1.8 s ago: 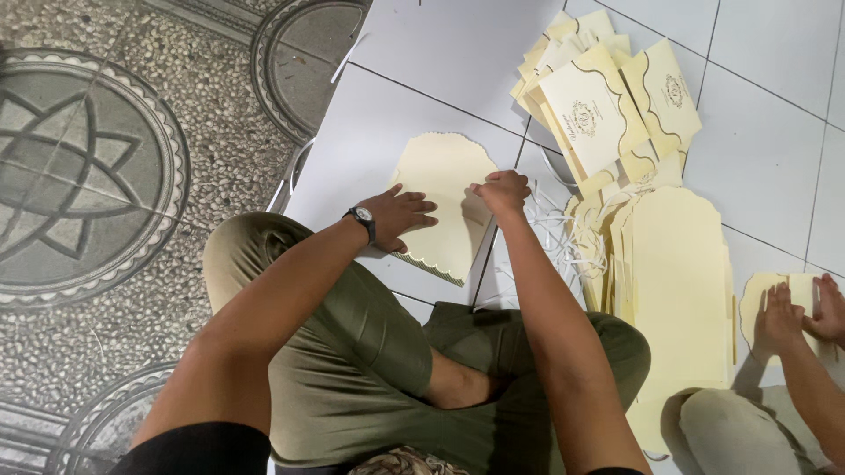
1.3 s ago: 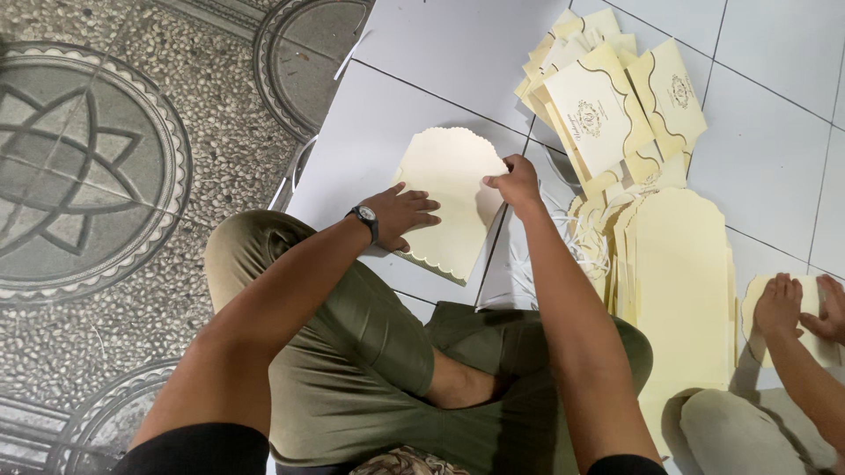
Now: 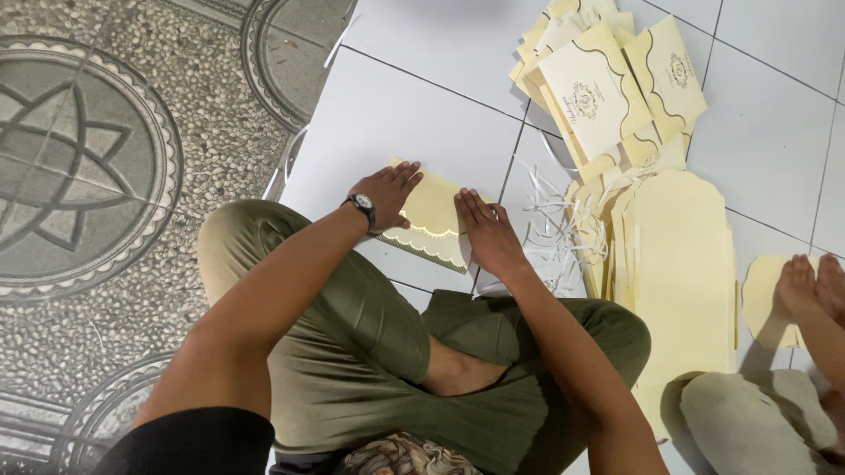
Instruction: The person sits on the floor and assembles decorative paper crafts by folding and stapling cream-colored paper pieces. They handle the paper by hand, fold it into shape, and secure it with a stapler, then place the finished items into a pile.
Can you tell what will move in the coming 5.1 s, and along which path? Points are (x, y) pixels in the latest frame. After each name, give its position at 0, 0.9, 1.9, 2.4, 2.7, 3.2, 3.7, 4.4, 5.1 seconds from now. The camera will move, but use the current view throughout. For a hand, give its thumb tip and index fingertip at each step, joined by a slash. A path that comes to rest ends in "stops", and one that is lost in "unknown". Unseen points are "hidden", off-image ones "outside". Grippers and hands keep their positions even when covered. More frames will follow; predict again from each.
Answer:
cream paper envelope with gold emblem: (430, 215) (469, 152) (625, 111) stops
cream paper envelope with gold emblem: (681, 280) (681, 280) (682, 282) (752, 227) (596, 126) (435, 167) (431, 158) (452, 174) (458, 179)
left hand: (408, 228)/(419, 175) (459, 199)/(460, 196) (415, 258)/(442, 200) (416, 234)/(434, 197) (432, 143)/(444, 152) (405, 143)/(407, 141) (383, 118)/(386, 118) (378, 152)/(379, 128) (382, 208)/(402, 179)
right hand: (482, 239)/(457, 198) (516, 202)/(505, 195) (638, 252)/(643, 251) (717, 212)/(723, 210) (519, 177)/(526, 161) (513, 208)/(504, 176) (494, 220)/(511, 182) (489, 220)/(490, 210) (488, 227)/(488, 206)

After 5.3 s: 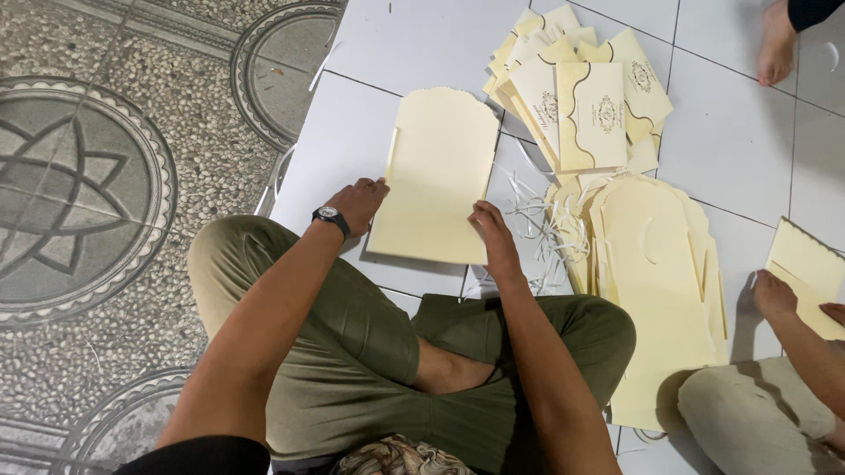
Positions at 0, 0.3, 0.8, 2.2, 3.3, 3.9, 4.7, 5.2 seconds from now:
cream paper envelope with gold emblem: (436, 178) (438, 167) (442, 156) (438, 151) (442, 153) (443, 149) (390, 181) (389, 185)
left hand: (361, 224)/(381, 191) (384, 214)/(384, 198) (390, 190)/(381, 189) (388, 200)/(400, 170) (430, 212)/(400, 173) (448, 197)/(413, 154) (387, 236)/(407, 217) (414, 210)/(414, 208)
right hand: (469, 237)/(469, 219) (472, 224)/(472, 218) (468, 209)/(479, 204) (470, 211)/(486, 188) (476, 202)/(481, 178) (465, 218)/(478, 176) (434, 234)/(432, 216) (435, 221)/(429, 212)

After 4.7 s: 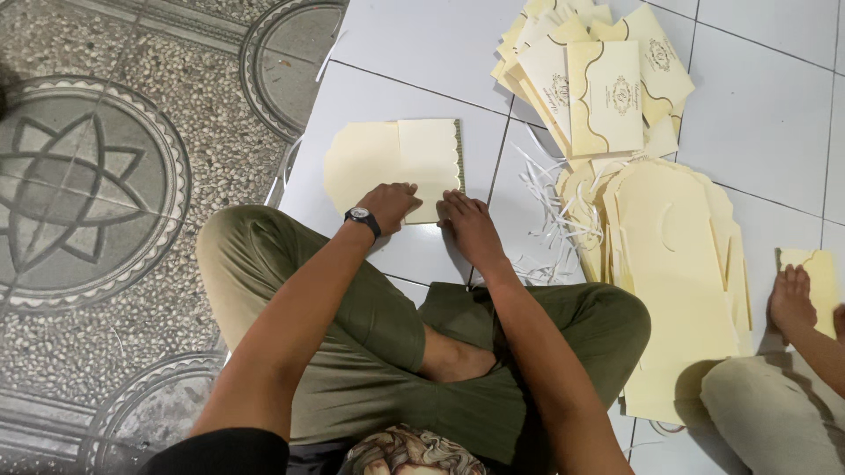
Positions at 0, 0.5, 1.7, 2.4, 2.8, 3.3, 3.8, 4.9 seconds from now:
white tape backing strip: hidden hidden hidden hidden (446, 202) (568, 213) (505, 222) hidden
left hand: (395, 224)/(415, 205) (421, 198)/(421, 196) (427, 208)/(428, 207) (423, 207)/(430, 206) (425, 204)/(427, 205) stops
right hand: (441, 222)/(439, 204) (441, 208)/(434, 199) (437, 204)/(438, 198) (441, 203)/(442, 195) (451, 199)/(455, 201) (582, 205)/(577, 209) (514, 215)/(504, 215) (478, 213)/(466, 200)

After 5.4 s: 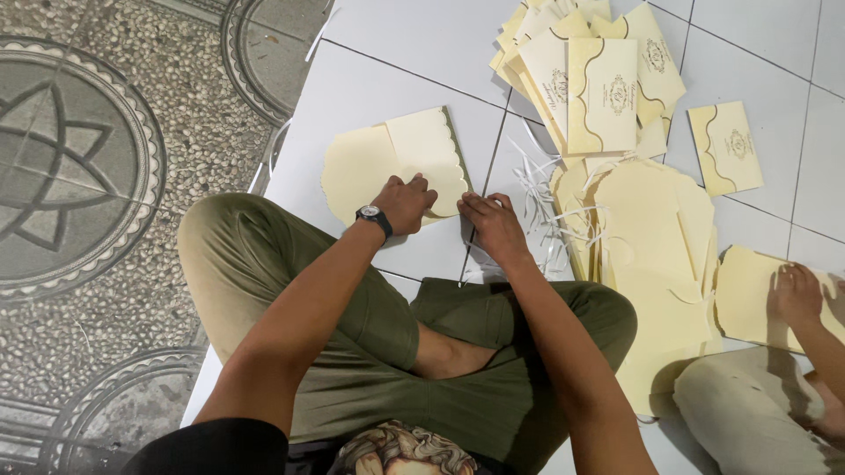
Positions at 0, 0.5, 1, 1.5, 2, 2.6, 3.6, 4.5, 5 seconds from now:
cream paper envelope with gold emblem: (396, 168) (397, 167) (389, 173) (396, 185) (398, 186) (398, 192) (404, 181) stops
left hand: (426, 209)/(425, 208) (422, 221)/(419, 218) (427, 211)/(430, 180) (419, 228)/(438, 198) (416, 220)/(448, 185) (430, 217)/(444, 187) (439, 198)/(444, 195) (445, 193)/(446, 192) (447, 195)/(447, 196)
right hand: (469, 215)/(458, 209) (472, 234)/(438, 221) (433, 266)/(415, 253) (452, 196)/(460, 183) (454, 207)/(461, 177) (468, 219)/(468, 191) (457, 198)/(456, 164) (461, 195)/(455, 189) (459, 199)/(454, 196)

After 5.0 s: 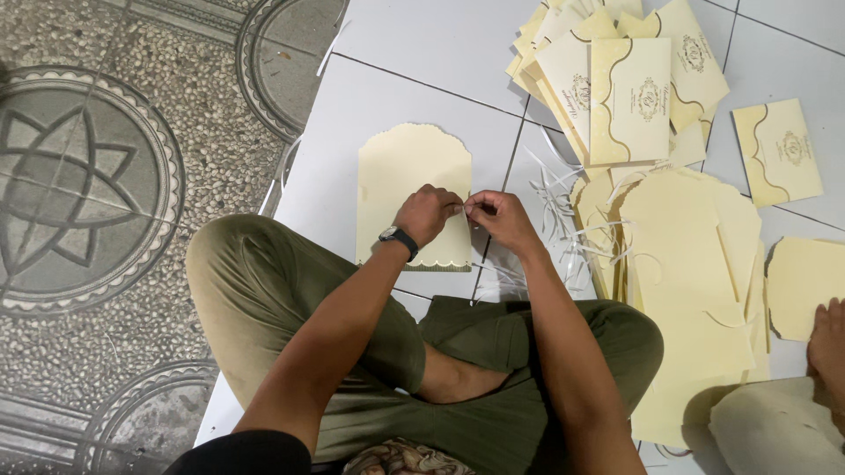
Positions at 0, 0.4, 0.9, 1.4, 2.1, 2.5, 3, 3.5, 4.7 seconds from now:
cream paper envelope with gold emblem: (415, 195) (414, 196) (413, 196) (412, 194) (406, 186) (406, 186) (406, 185) (408, 182) (405, 173)
white tape backing strip: (465, 207) (464, 213) (479, 222) (597, 225) stops
left hand: (458, 207)/(458, 207) (456, 210)/(458, 208) (456, 205)/(456, 206) (454, 206)/(456, 204) (446, 198)/(448, 194) (446, 200)/(448, 194) (456, 213)/(457, 186) (467, 242)/(461, 205) (424, 226)/(444, 186)
right hand: (469, 212)/(464, 208) (465, 212)/(463, 209) (490, 214)/(492, 216) (599, 238)/(589, 250) (529, 257)/(522, 256) (479, 232)/(470, 200) (467, 242)/(460, 187) (471, 245)/(461, 178) (447, 234)/(456, 188)

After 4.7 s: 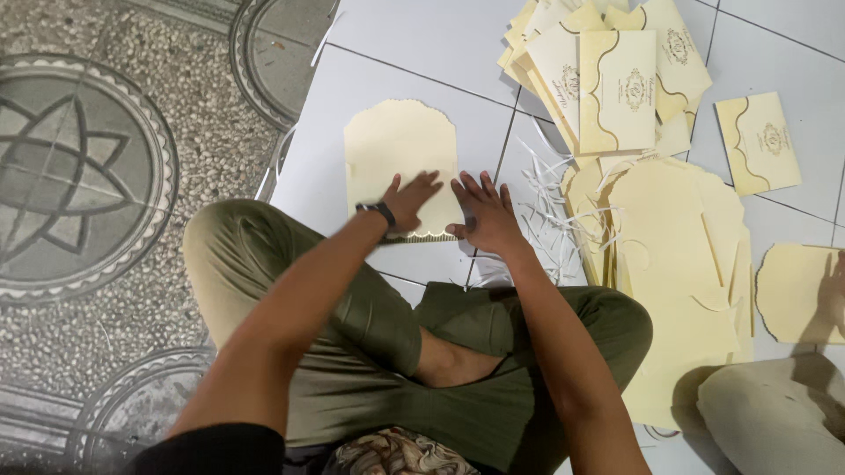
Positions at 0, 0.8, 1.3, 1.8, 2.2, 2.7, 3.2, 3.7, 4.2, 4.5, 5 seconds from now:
cream paper envelope with gold emblem: (401, 169) (435, 188) (445, 212) (439, 226) (449, 171) (422, 179) (425, 187) (428, 189) (432, 203) (465, 170) (624, 65)
left hand: (420, 221)/(440, 182) (401, 168)/(400, 156) (397, 174)/(408, 161) (409, 166)/(417, 166) (409, 164)/(429, 159) (399, 224)/(422, 179) (393, 238)/(415, 162) (371, 244)/(411, 159) (400, 201)/(394, 181) (427, 182)/(428, 169) (434, 240)/(424, 158)
right hand: (443, 228)/(452, 183) (492, 197)/(500, 183) (500, 204)/(501, 191) (515, 197)/(495, 193) (503, 191)/(497, 178) (463, 221)/(447, 202) (438, 235)/(438, 173) (459, 231)/(472, 173) (467, 220)/(511, 186) (484, 203)/(492, 191) (683, 69)/(720, 54)

